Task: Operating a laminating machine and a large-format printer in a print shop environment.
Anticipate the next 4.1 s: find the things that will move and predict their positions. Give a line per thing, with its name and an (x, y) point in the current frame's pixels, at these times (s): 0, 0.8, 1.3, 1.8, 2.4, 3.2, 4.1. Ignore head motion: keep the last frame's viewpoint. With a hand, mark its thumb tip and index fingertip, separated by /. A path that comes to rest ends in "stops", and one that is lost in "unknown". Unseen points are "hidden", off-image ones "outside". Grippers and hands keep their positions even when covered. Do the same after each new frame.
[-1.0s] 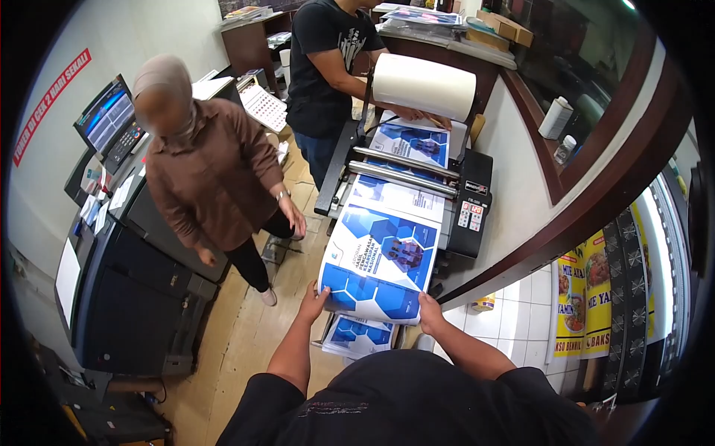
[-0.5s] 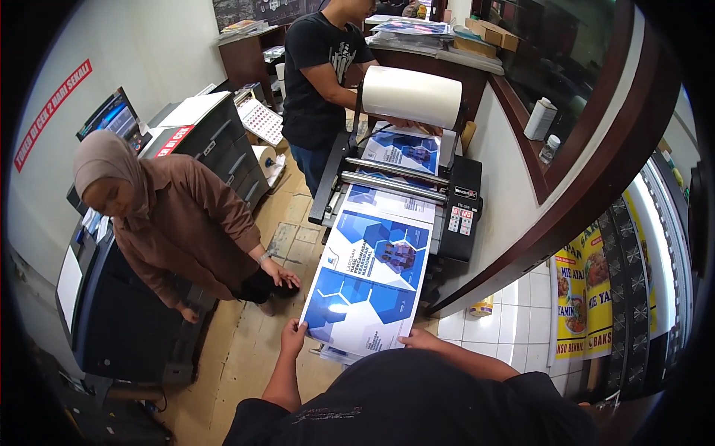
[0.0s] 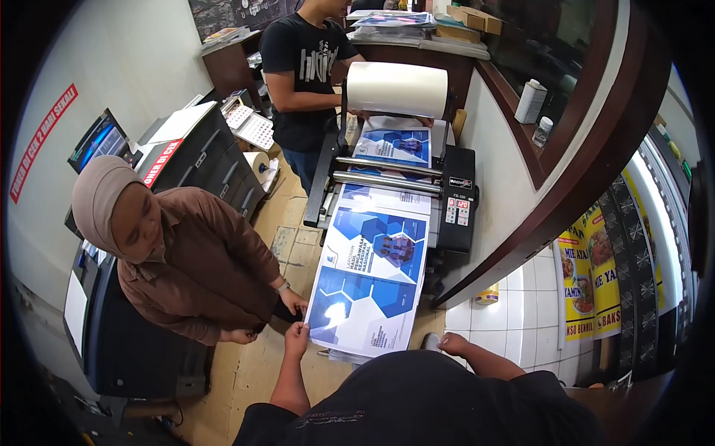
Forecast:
blue and white laminated print sheet: (371, 268) (367, 254) hidden hidden hidden hidden hidden
left hand: (308, 325)/(308, 328) (310, 331)/(303, 326) (462, 304)/(456, 304) (503, 296)/(499, 291) (611, 281)/(612, 277) (643, 303)/(641, 303) (649, 306)/(649, 305)
right hand: (436, 348)/(442, 348) (489, 378)/(491, 379) (519, 380)/(518, 382) (558, 353)/(555, 358) (586, 363)/(584, 367) (582, 408)/(580, 409) outside

